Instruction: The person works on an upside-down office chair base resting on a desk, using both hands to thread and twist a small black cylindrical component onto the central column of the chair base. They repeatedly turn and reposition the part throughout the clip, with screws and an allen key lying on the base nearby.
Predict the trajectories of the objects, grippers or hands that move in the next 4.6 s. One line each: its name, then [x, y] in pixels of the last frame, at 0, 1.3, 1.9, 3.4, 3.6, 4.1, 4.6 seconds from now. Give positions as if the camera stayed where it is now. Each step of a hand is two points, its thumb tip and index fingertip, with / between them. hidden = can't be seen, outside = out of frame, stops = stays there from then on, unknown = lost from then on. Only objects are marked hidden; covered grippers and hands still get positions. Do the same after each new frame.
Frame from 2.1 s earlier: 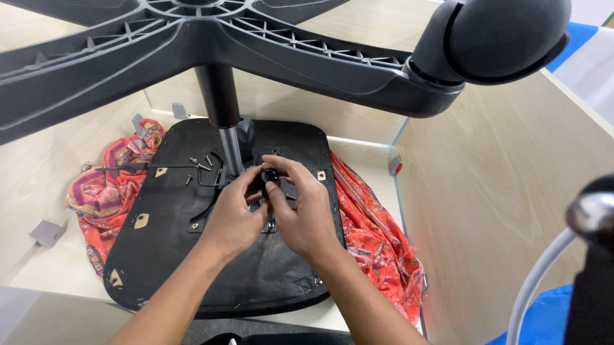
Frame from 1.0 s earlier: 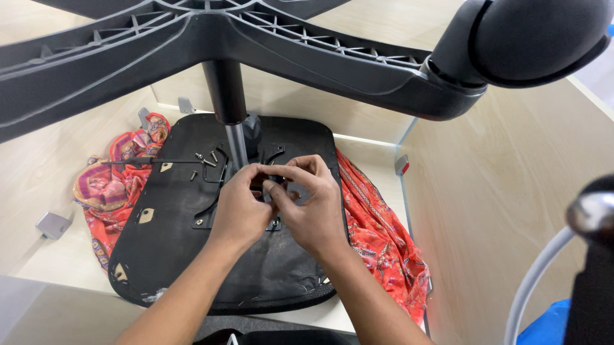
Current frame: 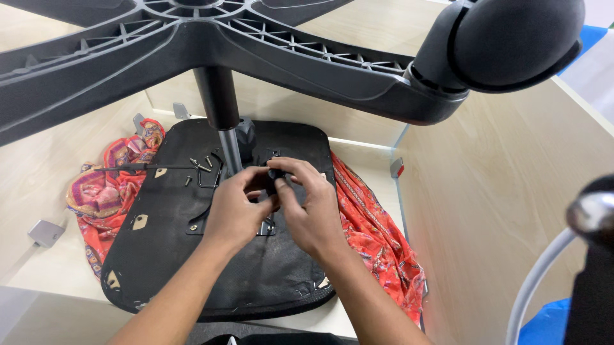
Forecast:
left hand: [280, 194]/[274, 172] [278, 202]/[268, 177] [272, 200]/[265, 175] [273, 203]/[266, 184] [280, 193]/[276, 168] [272, 200]/[269, 178] [275, 203]/[272, 179]
right hand: [278, 179]/[270, 160] [266, 193]/[265, 172] [263, 185]/[268, 167] [263, 188]/[271, 170] [267, 188]/[267, 158] [271, 189]/[269, 167] [266, 189]/[267, 170]

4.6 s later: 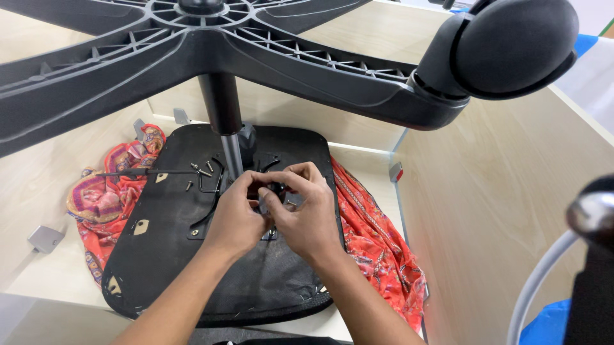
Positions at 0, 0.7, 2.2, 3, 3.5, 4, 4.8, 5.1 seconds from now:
black-handled screwdriver: [274, 189] [267, 187] [277, 192] [288, 187] [284, 192] [277, 179] [276, 181] [271, 188]
left hand: [276, 208]/[272, 185] [270, 209]/[262, 188] [273, 209]/[272, 185] [287, 209]/[280, 188] [292, 210]/[276, 187] [278, 203]/[280, 179] [277, 198]/[278, 173] [274, 205]/[271, 181]
right hand: [267, 195]/[268, 176] [259, 199]/[265, 178] [267, 195]/[269, 174] [280, 196]/[287, 174] [277, 202]/[279, 179] [280, 184]/[274, 163] [270, 186]/[271, 161] [265, 199]/[267, 178]

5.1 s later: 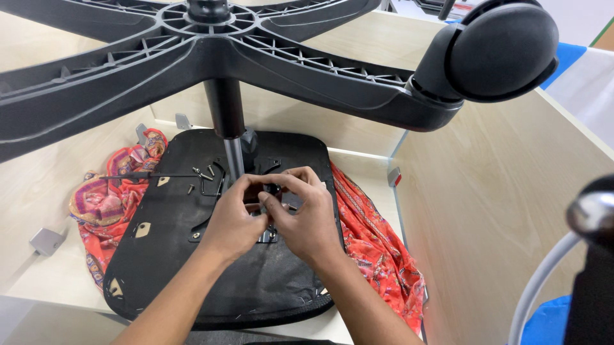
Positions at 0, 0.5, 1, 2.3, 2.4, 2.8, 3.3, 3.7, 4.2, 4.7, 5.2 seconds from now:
right hand: [267, 200]/[269, 180] [273, 189]/[273, 167] [272, 192]/[272, 169] [265, 196]/[271, 174] [267, 198]/[271, 177] [264, 198]/[268, 178] [264, 191]/[263, 168] [271, 189]/[269, 167] [274, 187]/[271, 165] [270, 188]/[270, 168] [268, 190]/[275, 170]

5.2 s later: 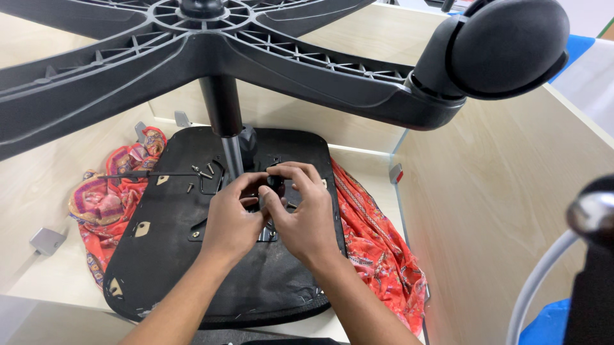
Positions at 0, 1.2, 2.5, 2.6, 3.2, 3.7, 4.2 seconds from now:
left hand: [276, 201]/[272, 179] [275, 207]/[264, 190] [271, 203]/[271, 182] [274, 201]/[274, 172] [269, 207]/[260, 193] [270, 210]/[259, 188] [285, 203]/[271, 187]
right hand: [265, 190]/[272, 169] [255, 197]/[260, 176] [264, 200]/[265, 178] [268, 193]/[268, 168] [256, 196]/[260, 175] [262, 192]/[268, 174] [267, 190]/[268, 172]

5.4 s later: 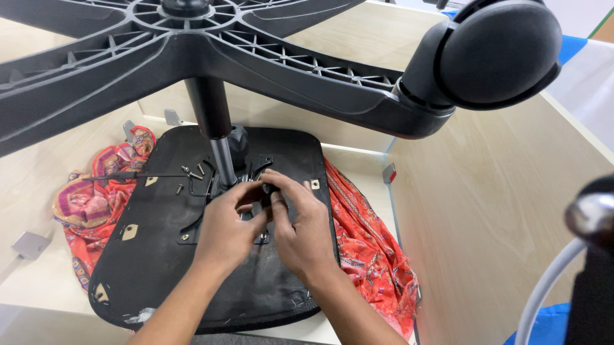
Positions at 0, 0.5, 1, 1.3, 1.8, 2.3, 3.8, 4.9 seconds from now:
black-handled screwdriver: [269, 190] [265, 195] [266, 196] [261, 191] [255, 189] [262, 188] [258, 186] [256, 191]
left hand: [271, 205]/[265, 182] [261, 208]/[264, 191] [272, 209]/[258, 187] [261, 214]/[261, 180] [260, 210]/[254, 181] stops
right hand: [273, 195]/[264, 177] [256, 206]/[262, 184] [256, 202]/[258, 181] [261, 192]/[258, 175] [256, 197]/[254, 175] [260, 193]/[257, 173] [257, 192]/[255, 172] [252, 197]/[257, 172]

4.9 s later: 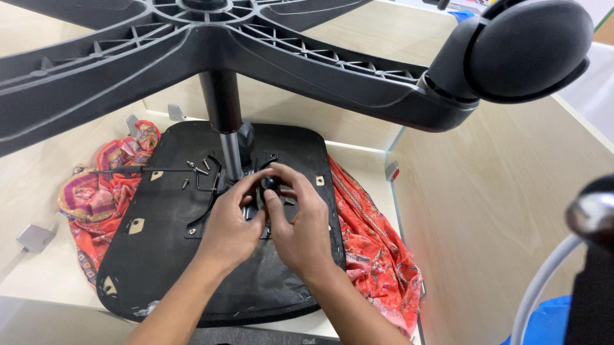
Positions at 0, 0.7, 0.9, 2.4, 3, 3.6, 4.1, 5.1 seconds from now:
black-handled screwdriver: [269, 184] [273, 200] [275, 188] [275, 186] [276, 183] [271, 183] [286, 176] [262, 186]
left hand: [271, 202]/[273, 174] [278, 209]/[269, 183] [272, 209]/[274, 176] [281, 203]/[271, 182] [281, 201]/[272, 179] [267, 202]/[275, 174] [283, 198]/[277, 163] [263, 207]/[258, 186]
right hand: [266, 190]/[272, 165] [263, 207]/[267, 190] [274, 196]/[273, 173] [268, 193]/[272, 173] [274, 191]/[276, 170] [276, 191]/[271, 169] [288, 182]/[283, 160] [255, 195]/[258, 171]

